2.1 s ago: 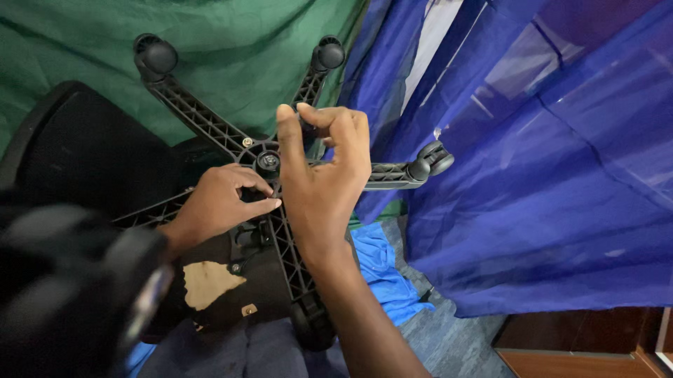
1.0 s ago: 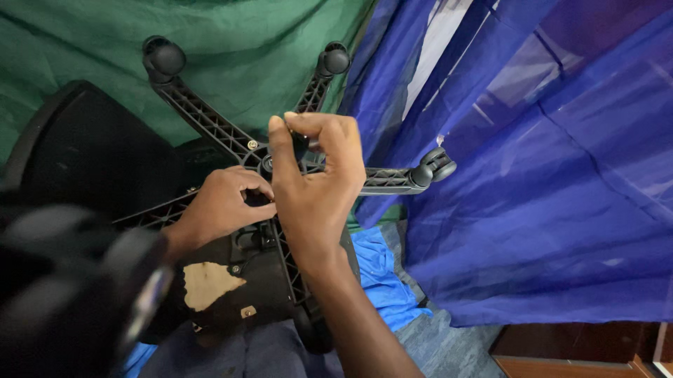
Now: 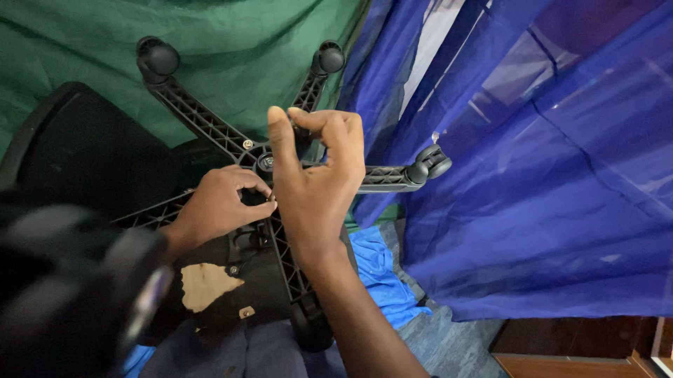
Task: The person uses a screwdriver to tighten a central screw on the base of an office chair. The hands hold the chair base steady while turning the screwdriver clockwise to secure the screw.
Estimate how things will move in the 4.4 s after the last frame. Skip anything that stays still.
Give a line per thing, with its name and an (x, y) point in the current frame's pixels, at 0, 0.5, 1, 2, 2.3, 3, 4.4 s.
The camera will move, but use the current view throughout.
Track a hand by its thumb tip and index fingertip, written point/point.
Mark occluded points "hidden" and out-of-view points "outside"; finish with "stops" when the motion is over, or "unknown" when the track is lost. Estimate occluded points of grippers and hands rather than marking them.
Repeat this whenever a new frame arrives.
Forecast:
right hand: (277, 112)/(295, 122) (279, 116)/(295, 120) (271, 127)/(287, 126) (286, 122)/(296, 115) (280, 115)/(296, 117) (267, 118)/(283, 122) (267, 112)/(279, 114)

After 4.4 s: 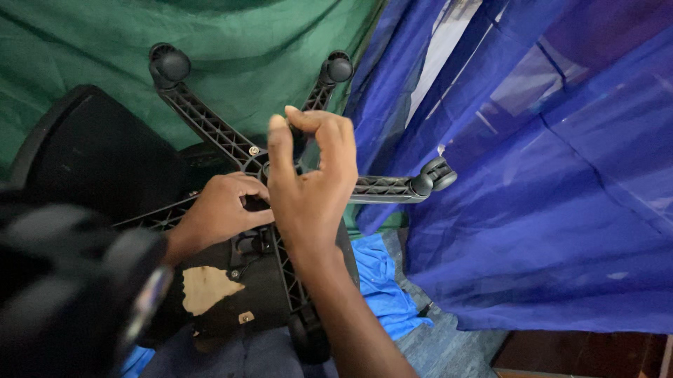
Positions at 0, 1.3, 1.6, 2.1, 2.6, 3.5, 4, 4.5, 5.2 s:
right hand: (277, 118)/(289, 120) (287, 116)/(297, 111) (275, 124)/(293, 126) (274, 117)/(288, 119) (279, 115)/(287, 106) (275, 121)/(285, 114) (278, 126)/(290, 120) (272, 127)/(283, 120) (281, 118)/(298, 126)

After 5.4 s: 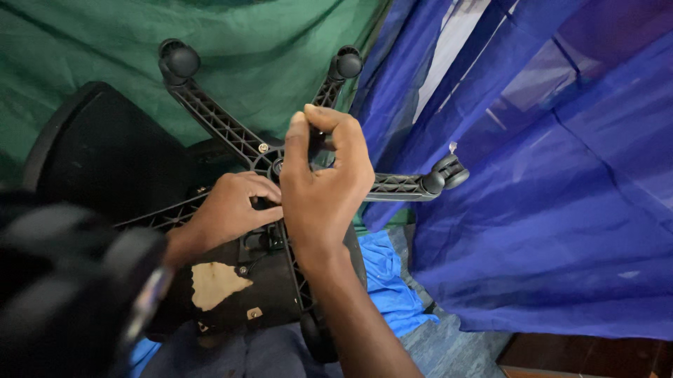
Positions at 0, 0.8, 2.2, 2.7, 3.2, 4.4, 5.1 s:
right hand: (298, 116)/(308, 116) (296, 124)/(307, 118) (282, 123)/(299, 126) (285, 112)/(302, 119) (289, 113)/(302, 109) (295, 119)/(309, 124) (285, 124)/(298, 129)

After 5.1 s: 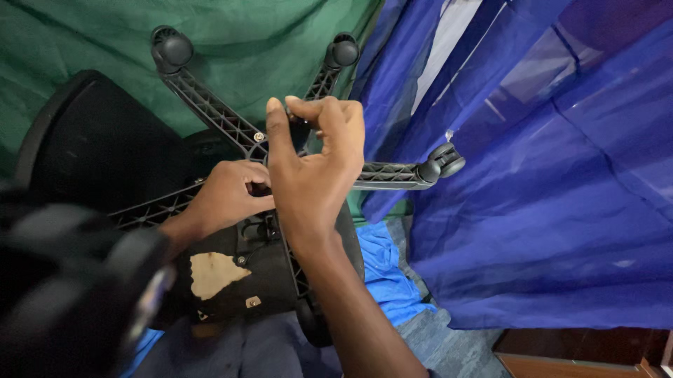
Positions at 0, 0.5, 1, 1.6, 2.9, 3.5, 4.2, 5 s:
black-handled screwdriver: (299, 132) (310, 129) (307, 118) (305, 116) (310, 128) (321, 125) (327, 132) (305, 134)
small metal screw: hidden (279, 191) (273, 184) (270, 178) (276, 187) (276, 190) stops
right hand: (277, 108)/(290, 113) (289, 105)/(307, 109) (293, 94)/(306, 93) (289, 95)/(302, 92) (290, 106)/(303, 108) (304, 97)/(318, 104) (310, 106)/(323, 115) (286, 110)/(300, 114)

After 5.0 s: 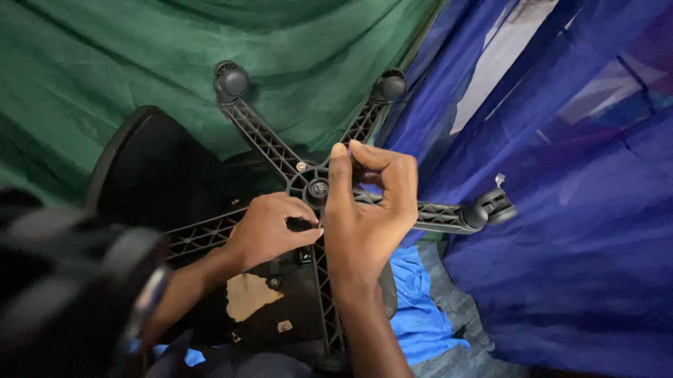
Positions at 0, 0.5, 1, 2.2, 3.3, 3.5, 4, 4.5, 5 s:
black-handled screwdriver: (356, 172) (361, 173) (383, 169) (366, 169) (361, 170) (360, 169) (359, 166) (364, 162) (370, 168)
right hand: (340, 149)/(352, 153) (342, 148)/(360, 157) (369, 140)/(381, 149) (348, 146)/(365, 152) (346, 157)/(351, 149) (341, 144)/(358, 155) (338, 138)/(354, 140) (348, 140)/(357, 138) (356, 161)/(364, 159)

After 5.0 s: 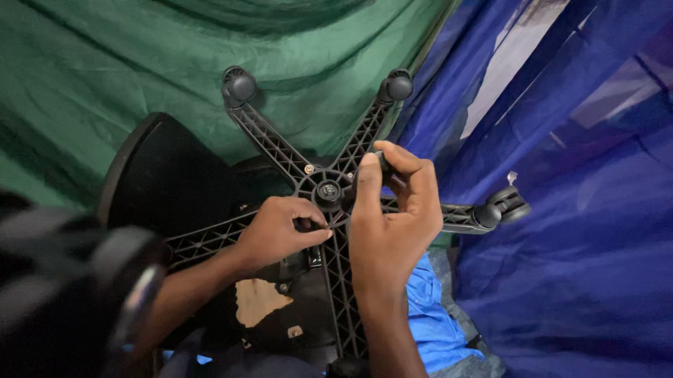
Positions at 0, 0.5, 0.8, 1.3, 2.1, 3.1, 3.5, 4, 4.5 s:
black-handled screwdriver: (385, 173) (365, 177) (368, 176) (372, 169) (370, 163) (377, 176) (386, 180) (380, 177) (380, 177)
right hand: (371, 166)/(379, 164) (350, 155)/(360, 153) (356, 166)/(364, 159) (360, 158)/(365, 149) (359, 150)/(366, 143) (362, 148)/(377, 160) (373, 156)/(383, 158) (366, 158)/(374, 153) (366, 162)/(377, 149)

